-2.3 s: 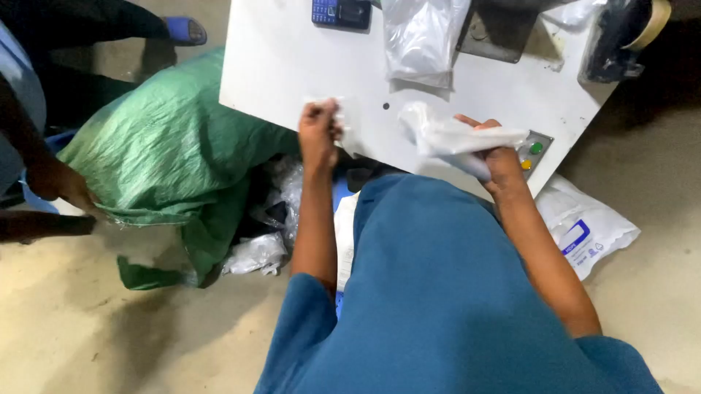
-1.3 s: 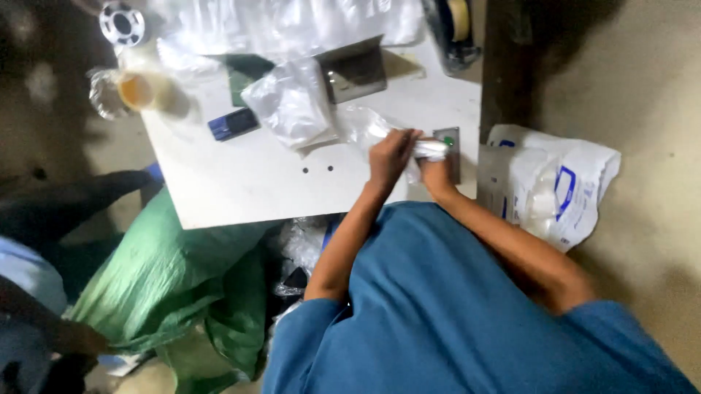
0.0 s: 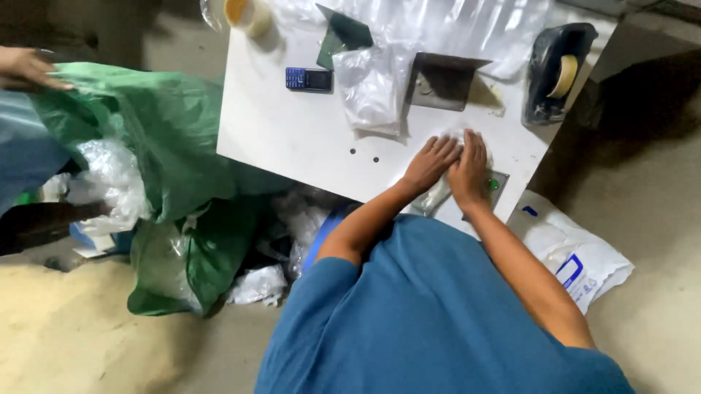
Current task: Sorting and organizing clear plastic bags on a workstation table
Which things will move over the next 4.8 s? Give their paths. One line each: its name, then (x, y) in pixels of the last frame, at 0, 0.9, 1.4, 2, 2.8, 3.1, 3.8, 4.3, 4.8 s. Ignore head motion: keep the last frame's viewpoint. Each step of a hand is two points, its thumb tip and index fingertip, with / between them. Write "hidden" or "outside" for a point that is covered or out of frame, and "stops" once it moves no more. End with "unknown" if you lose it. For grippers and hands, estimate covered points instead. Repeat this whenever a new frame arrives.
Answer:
folded bundle of clear plastic bags: (442, 175) (434, 174) (432, 191) (458, 150) (476, 155) (470, 146) (475, 161) stops
thick packet of clear plastic bags: (370, 88) (370, 88) (370, 88) (370, 88) (370, 88) (388, 80) (481, 164) (544, 313) (588, 287)
left hand: (451, 163)/(463, 148) (435, 161)/(433, 160) (427, 179)/(426, 162) (458, 153)/(459, 151) (471, 150)/(467, 145) (381, 87)/(355, 90) (485, 186)/(469, 156) (521, 239)/(515, 230) (441, 116)/(434, 116)
right hand: (462, 156)/(466, 132) (418, 197)/(435, 175) (443, 171)/(452, 170) unknown

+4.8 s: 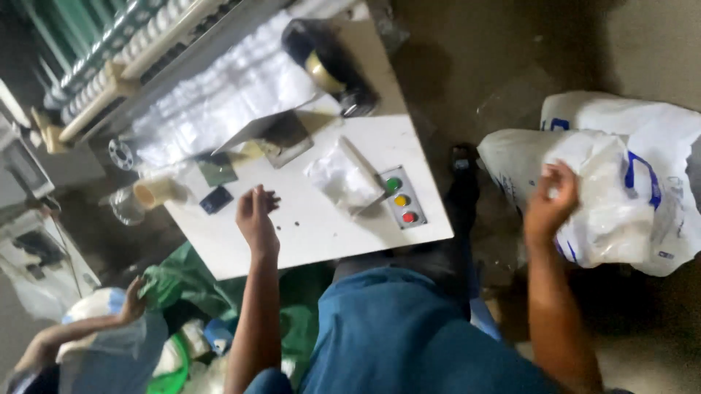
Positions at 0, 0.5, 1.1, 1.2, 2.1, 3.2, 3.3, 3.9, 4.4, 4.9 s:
stack of clear plastic bags: hidden (191, 145) (185, 212) (236, 219) (280, 193) stops
stack of clear plastic bags: hidden (340, 58) (312, 70) (289, 86) (342, 271) (352, 200) (353, 203) (338, 204) (320, 215) (322, 215)
single clear plastic bag: hidden hidden hidden hidden hidden hidden hidden (290, 225) (296, 220) (301, 215)
left hand: (258, 188)/(262, 187) (183, 151)/(207, 151) (179, 238)/(177, 225) (216, 231)/(219, 219) (309, 287)/(303, 281) (312, 220)/(307, 220) (313, 220)/(310, 223) (298, 231)/(296, 232) (293, 228)/(296, 227) (297, 221)/(302, 220)
right hand: (549, 177)/(553, 166) (328, 75)/(354, 56) (327, 109)/(333, 68) (297, 126)/(306, 73) (365, 262)/(367, 255) (347, 219)/(352, 195) (348, 220)/(355, 196) (333, 219)/(339, 194) (318, 228)/(323, 213) (320, 230)/(326, 212)

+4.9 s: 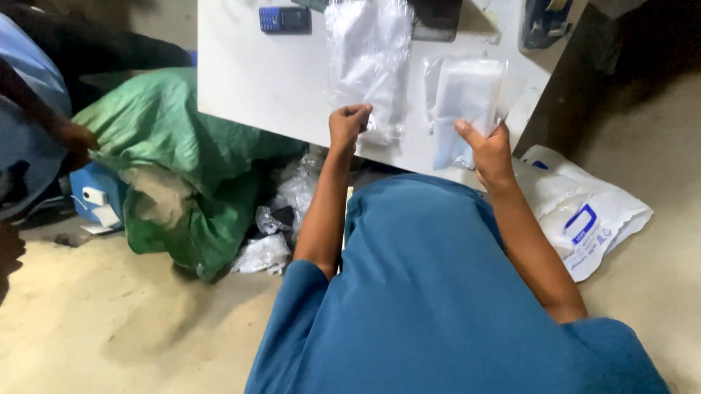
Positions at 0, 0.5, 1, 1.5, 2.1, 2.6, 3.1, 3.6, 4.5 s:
folded bundle of clear plastic bags: (444, 91) (444, 91) (453, 86) (454, 80) (439, 84) stops
stack of clear plastic bags: (468, 112) (478, 114) (506, 101) (502, 101) (493, 104) (470, 102) (462, 80) (452, 75) (474, 68)
single clear plastic bag: (375, 104) (381, 110) hidden hidden (382, 111) (383, 119) (368, 95) (393, 107) (397, 113)
left hand: (371, 107)/(367, 110) (404, 120)/(401, 121) (444, 101)/(425, 96) (446, 96)/(435, 90) (383, 107)/(378, 108) (372, 113)/(362, 115) (382, 98)/(373, 102) (405, 130)/(400, 120) (388, 99)/(376, 100)
right hand: (453, 124)/(469, 112) (459, 124)/(481, 108) (488, 113)/(512, 104) (487, 111)/(513, 99) (475, 111)/(497, 98) (460, 115)/(475, 107) (448, 93)/(465, 86) (438, 90)/(459, 73) (453, 86)/(475, 73)

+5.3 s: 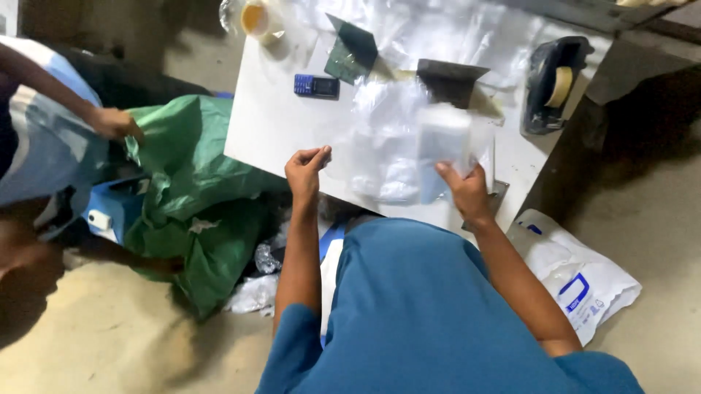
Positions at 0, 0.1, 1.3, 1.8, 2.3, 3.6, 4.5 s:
stack of clear plastic bags: (444, 151) (434, 149) (456, 146) (451, 156) (435, 164) (419, 137) (450, 157)
single clear plastic bag: (345, 142) (352, 141) (316, 137) (307, 136) (275, 135) (206, 86) (297, 118)
left hand: (330, 149)/(322, 151) (334, 149)/(325, 149) (355, 143)/(350, 142) (339, 155)/(334, 161) (309, 124)/(296, 130) (226, 198)/(268, 190) (338, 137)/(335, 141)
right hand: (435, 166)/(444, 161) (427, 165)/(436, 160) (442, 165)/(456, 154) (430, 172)/(446, 161) (423, 176)/(433, 171) (401, 147)/(412, 142) (425, 169)/(441, 161)

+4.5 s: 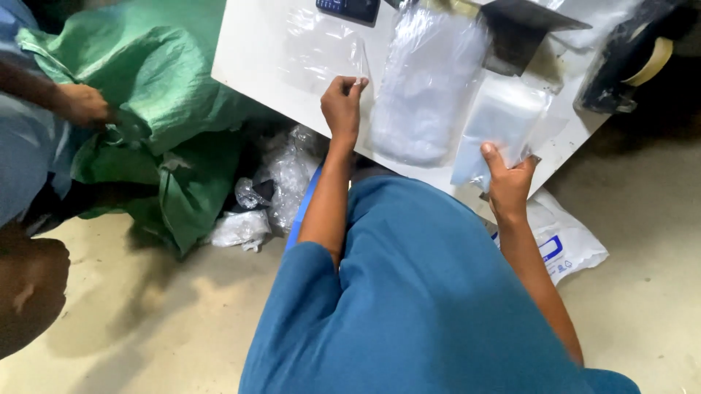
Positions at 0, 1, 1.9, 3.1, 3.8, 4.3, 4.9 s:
stack of clear plastic bags: (427, 85) (427, 85) (432, 74) (446, 147) (416, 107) (405, 110) (423, 92)
stack of clear plastic bags: (502, 131) (447, 181) (422, 153) hidden (509, 87) (421, 108) (430, 84)
single clear plastic bag: (325, 53) (462, 170) hidden hidden hidden hidden hidden
left hand: (364, 80)/(358, 83) (463, 127)/(458, 124) (427, 89)/(392, 83) (437, 147)/(408, 119) (403, 136)/(405, 132) (410, 122)/(405, 92) (408, 94)/(398, 63)
right hand: (476, 144)/(496, 137) (442, 155)/(440, 145) (439, 91)/(467, 84) (453, 155)/(462, 143) (492, 119)/(505, 109) (427, 111)/(431, 98) (425, 89)/(444, 76)

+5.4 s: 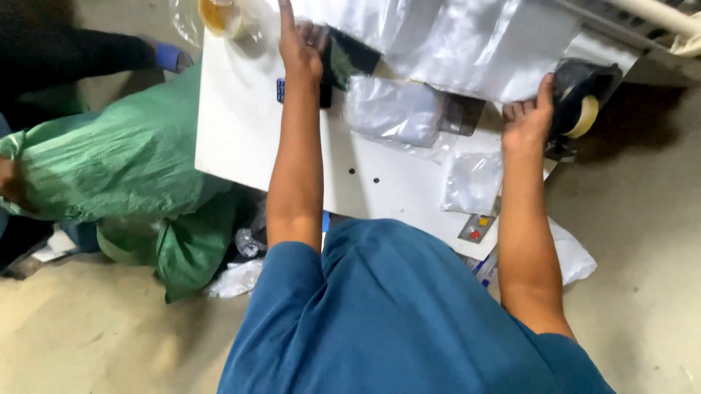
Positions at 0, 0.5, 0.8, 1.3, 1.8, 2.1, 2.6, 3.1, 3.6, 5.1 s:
stack of clear plastic bags: (323, 13) (227, 22) (362, 160) (333, 149) (352, 173) stops
stack of clear plastic bags: (526, 53) (591, 78) (634, 137) (485, 210) (443, 261) (438, 251) (446, 220) (537, 214) (508, 215) (497, 217)
single clear plastic bag: hidden hidden hidden hidden hidden hidden hidden (367, 183) (381, 190) (374, 188)
left hand: (286, 3)/(297, 26) (260, 44)/(270, 34) (335, 175)/(328, 152) (344, 176)/(304, 157) (424, 262)/(410, 249) (426, 244)/(405, 219) (456, 228)/(445, 211) (361, 183)/(355, 187) (373, 193)/(369, 189) (360, 179)/(351, 179)
right hand: (543, 78)/(534, 78) (588, 102)/(624, 104) (623, 156)/(670, 135) (511, 261)/(523, 247) (456, 256)/(438, 254) (457, 253)/(449, 239) (460, 250)/(466, 214) (509, 216)/(527, 207) (483, 221)/(504, 212) (478, 225)/(495, 215)

